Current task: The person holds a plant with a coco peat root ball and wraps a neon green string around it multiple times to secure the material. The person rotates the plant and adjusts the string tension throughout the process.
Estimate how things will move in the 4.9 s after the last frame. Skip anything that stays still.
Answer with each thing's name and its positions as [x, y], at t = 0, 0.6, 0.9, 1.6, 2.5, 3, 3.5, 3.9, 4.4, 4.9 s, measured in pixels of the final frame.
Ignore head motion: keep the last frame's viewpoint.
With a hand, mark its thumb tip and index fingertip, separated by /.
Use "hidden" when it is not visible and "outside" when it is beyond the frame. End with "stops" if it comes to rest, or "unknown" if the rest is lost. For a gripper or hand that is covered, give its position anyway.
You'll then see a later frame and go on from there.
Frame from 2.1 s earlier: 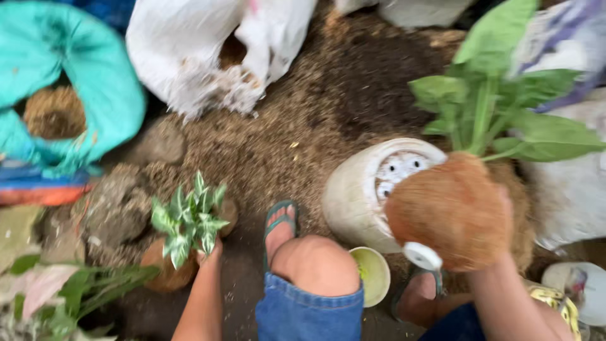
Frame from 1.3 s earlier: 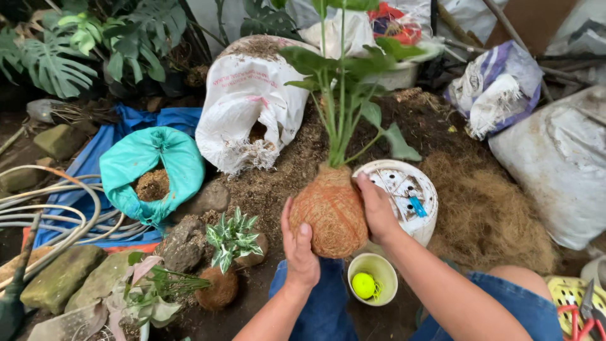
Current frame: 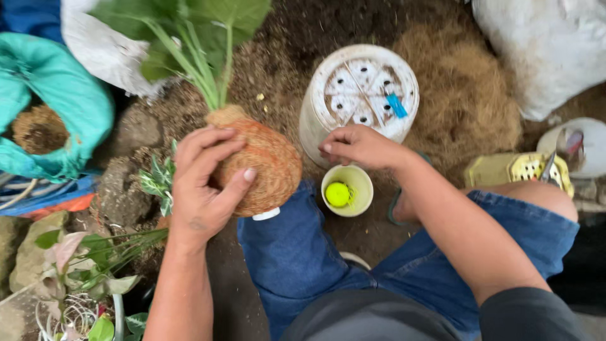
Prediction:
leafy plant with coco fiber root ball: [254, 163] [234, 176] [230, 181] [257, 188] [276, 204] [283, 217] [283, 196] [303, 244] [285, 242] [290, 211]
neon green string: [338, 194] [338, 194] [331, 186] [326, 141] [265, 199] [258, 229] [260, 175] [280, 140] [240, 274] [263, 196]
left hand: [252, 173]/[239, 147] [224, 208]/[180, 168] [213, 213]/[165, 172] [263, 226]/[184, 155] [264, 201]/[226, 142] [275, 205]/[257, 158] [252, 193]/[259, 155] [267, 183]/[275, 161] [237, 174]/[271, 188] [238, 144]/[261, 149]
right hand: [330, 151]/[324, 154] [345, 201]/[336, 197] [340, 199]/[337, 197] [343, 147]/[341, 143] [287, 183]/[281, 179] [286, 189]/[276, 182] [279, 146]/[276, 144] [294, 141]/[292, 139] [290, 250]/[279, 246] [294, 164]/[292, 159]

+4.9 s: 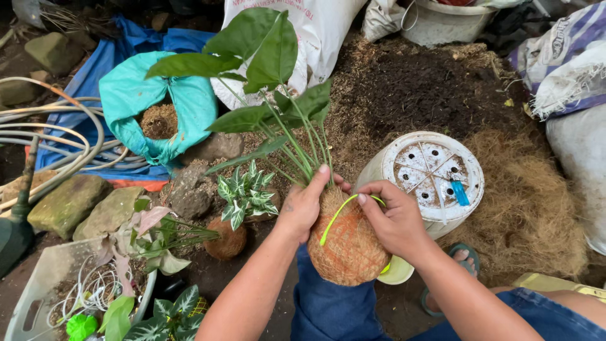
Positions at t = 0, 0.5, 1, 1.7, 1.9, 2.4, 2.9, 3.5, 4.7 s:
leafy plant with coco fiber root ball: [346, 237] [339, 244] [342, 238] [325, 178] [350, 177] [366, 189] [381, 179] [391, 186] [375, 216]
neon green string: [339, 210] [332, 214] [336, 205] [285, 141] [310, 135] [335, 151] [348, 137] [360, 142] [338, 159]
left hand: [325, 170]/[338, 180] [320, 229]/[297, 179] [324, 227]/[334, 195] [278, 151]/[307, 136] [301, 145]/[329, 128] [328, 158]/[352, 145] [342, 147]/[365, 141] [352, 151]/[379, 144] [334, 173]/[364, 164]
right hand: [362, 199]/[361, 195] [348, 204]/[345, 199] [351, 196]/[349, 190] [328, 303]/[333, 295] [320, 313]/[326, 309] [307, 302]/[309, 296] [324, 318]/[323, 299] [336, 328]/[336, 324] [381, 198]/[378, 179]

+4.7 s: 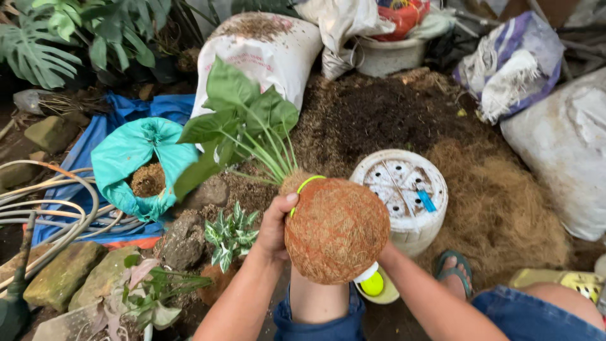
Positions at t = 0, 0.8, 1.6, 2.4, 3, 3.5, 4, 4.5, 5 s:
leafy plant with coco fiber root ball: [334, 227] [314, 204] [323, 215] [321, 250] [317, 250] [324, 255] [325, 256] [328, 254] [329, 254]
neon green string: [303, 185] [330, 255] [310, 189] [328, 231] [317, 238] [317, 240] [318, 243] [320, 234] [321, 232]
left hand: [292, 194]/[321, 184] [283, 179]/[297, 174] [307, 191]/[311, 183] [319, 234]/[318, 199] [312, 243]/[295, 223] [308, 238]/[305, 236] [320, 247]/[318, 240] [318, 242]/[315, 241] [318, 241]/[314, 242]
right hand: [352, 216]/[348, 199] [338, 269]/[337, 264] [355, 266]/[347, 252] [337, 232]/[336, 224] [329, 241]/[330, 234] [325, 239]/[327, 232] [332, 239]/[321, 231] [333, 238]/[323, 229] [333, 242]/[327, 235]

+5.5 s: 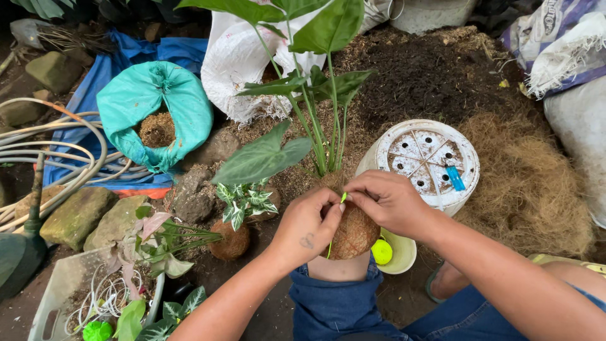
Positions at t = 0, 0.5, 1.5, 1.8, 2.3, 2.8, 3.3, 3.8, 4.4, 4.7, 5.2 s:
leafy plant with coco fiber root ball: [348, 225] [352, 227] [351, 221] [351, 221] [356, 223] [352, 225] [359, 215] [362, 193] [363, 182] [351, 200] [360, 233]
neon green string: [343, 198] [342, 207] [357, 204] [356, 201] [353, 203] [350, 208] [356, 206] [361, 189] [369, 178] [342, 193] [363, 212]
left hand: [339, 208]/[337, 205] [338, 213]/[335, 202] [354, 220]/[347, 218] [355, 218]/[349, 214] [345, 212]/[339, 208] [340, 225]/[334, 223] [351, 197]/[348, 192] [372, 145]/[367, 140] [371, 131]/[367, 133] [350, 162]/[340, 161] [344, 235]/[340, 230]
right hand: [351, 199]/[348, 192] [353, 205]/[349, 200] [368, 201]/[370, 193] [368, 192]/[365, 187] [365, 190]/[367, 189] [364, 194]/[367, 192] [377, 174]/[379, 175] [392, 157]/[387, 157] [345, 213]/[383, 179] [347, 256]/[377, 217] [382, 201]/[372, 194]

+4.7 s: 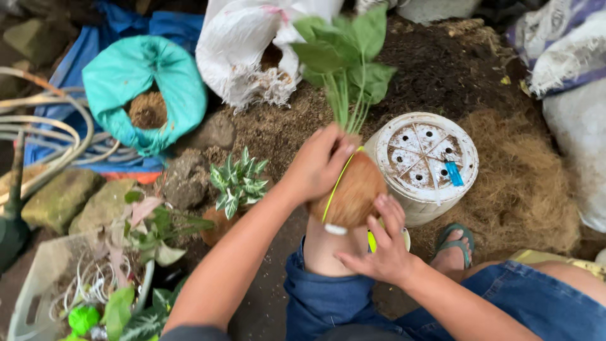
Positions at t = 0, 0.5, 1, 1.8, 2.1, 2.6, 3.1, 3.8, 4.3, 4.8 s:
leafy plant with coco fiber root ball: [347, 188] [355, 222] [354, 223] [359, 223] [360, 223] [357, 223] [358, 221] [349, 221] [353, 219] [359, 214]
neon green string: [339, 180] [359, 201] [359, 202] [374, 200] [360, 200] [356, 200] [356, 195] [356, 196] [362, 180] [363, 186]
left hand: [349, 149]/[338, 147] [338, 223]/[335, 218] [338, 224]/[335, 220] [341, 223]/[337, 221] [344, 220]/[338, 217] [344, 213]/[338, 211] [349, 214]/[346, 213] [335, 201]/[333, 199] [344, 198]/[340, 196] [349, 196]/[347, 194]
right hand: [339, 244]/[374, 207] [378, 191]/[368, 184] [377, 199]/[374, 189] [385, 208]/[398, 202] [366, 190]/[391, 199] [364, 185]/[380, 200] [361, 185]/[377, 200] [385, 169]/[394, 179] [350, 185]/[360, 188] [359, 186]/[370, 188]

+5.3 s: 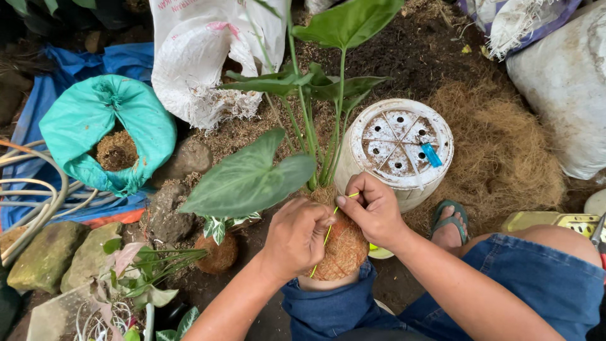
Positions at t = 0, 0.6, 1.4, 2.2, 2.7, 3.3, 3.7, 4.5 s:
leafy plant with coco fiber root ball: [337, 239] [345, 243] [343, 238] [349, 232] [346, 240] stops
neon green string: [335, 210] [343, 208] [341, 198] [347, 189] [343, 202] [344, 202] [342, 201] [339, 204]
left hand: [327, 219]/[325, 217] [332, 228]/[332, 231] [334, 207]/[327, 203] [333, 229]/[333, 183] [333, 223]/[338, 194] [344, 221]/[343, 214] [335, 218]/[332, 213] [331, 223]/[328, 225]
right hand: [342, 201]/[355, 202] [342, 202]/[354, 202] [348, 207]/[352, 198] [351, 192]/[355, 190] [351, 208]/[344, 208] [351, 207]/[348, 211] [349, 190]/[352, 183] [348, 186]/[364, 181]

